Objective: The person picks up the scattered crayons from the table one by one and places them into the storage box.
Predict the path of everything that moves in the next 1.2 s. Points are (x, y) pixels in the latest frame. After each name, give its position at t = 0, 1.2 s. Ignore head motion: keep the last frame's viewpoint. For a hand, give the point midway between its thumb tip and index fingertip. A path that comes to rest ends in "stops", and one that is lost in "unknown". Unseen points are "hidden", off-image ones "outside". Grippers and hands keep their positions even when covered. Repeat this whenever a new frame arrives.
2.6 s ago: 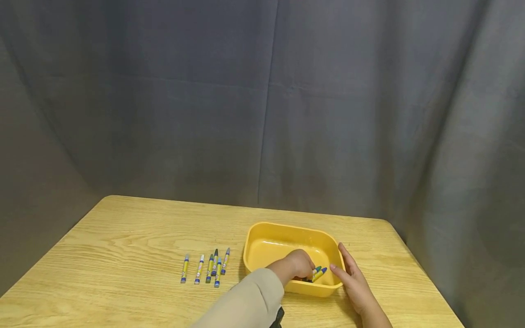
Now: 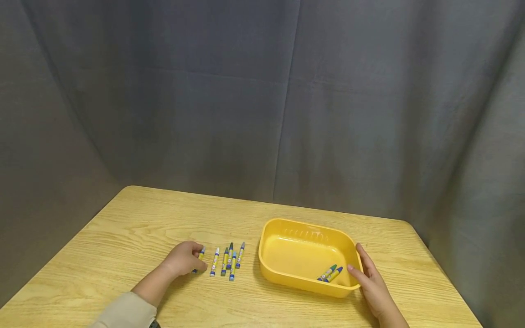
pale gray crayon: (199, 260) (248, 229)
left hand: (209, 252) (254, 223)

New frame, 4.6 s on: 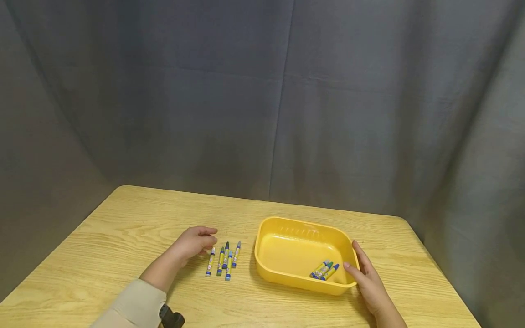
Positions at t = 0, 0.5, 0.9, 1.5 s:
white crayon: (211, 261) (210, 262) (210, 259) (231, 234)
left hand: (221, 232) (218, 250) (215, 251) (236, 229)

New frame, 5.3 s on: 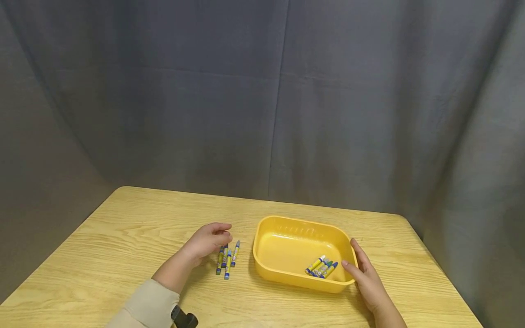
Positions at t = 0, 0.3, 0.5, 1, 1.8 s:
dark gray crayon: (220, 261) (220, 261) (220, 260) (218, 257) (236, 234)
left hand: (234, 228) (226, 241) (227, 248) (221, 252) (238, 231)

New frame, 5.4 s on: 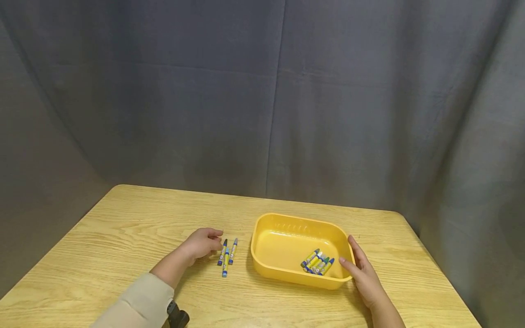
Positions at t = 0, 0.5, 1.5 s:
black crayon: (222, 252) (222, 252) (238, 228)
left hand: (226, 236) (227, 246) (240, 224)

